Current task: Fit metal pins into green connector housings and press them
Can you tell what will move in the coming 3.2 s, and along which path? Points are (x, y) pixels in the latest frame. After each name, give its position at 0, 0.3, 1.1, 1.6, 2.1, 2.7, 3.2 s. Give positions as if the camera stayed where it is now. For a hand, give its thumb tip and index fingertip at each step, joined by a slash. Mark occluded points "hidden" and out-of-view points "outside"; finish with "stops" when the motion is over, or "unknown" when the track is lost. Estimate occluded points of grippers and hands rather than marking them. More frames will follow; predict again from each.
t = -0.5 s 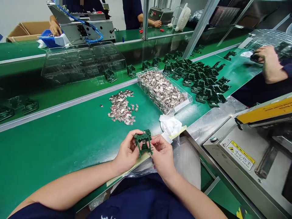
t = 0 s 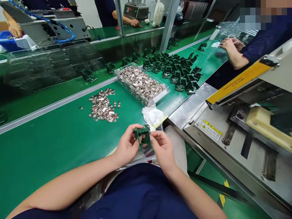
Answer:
green connector housing: (143, 137) (146, 122) (144, 122) (146, 124) (149, 126) (248, 170) outside
green connector housing: (284, 123) (284, 123) (284, 123) (284, 123) (284, 123) (284, 123) outside
left hand: (145, 137)/(141, 128) (149, 124)/(144, 117) (145, 124)/(142, 117) (144, 126)/(143, 118) (146, 130)/(145, 120) (217, 154)/(225, 136) outside
right hand: (151, 137)/(153, 137) (150, 138)/(149, 142) (148, 145)/(148, 150) (150, 128)/(148, 127) (148, 126)/(151, 129) (270, 192)/(285, 162) outside

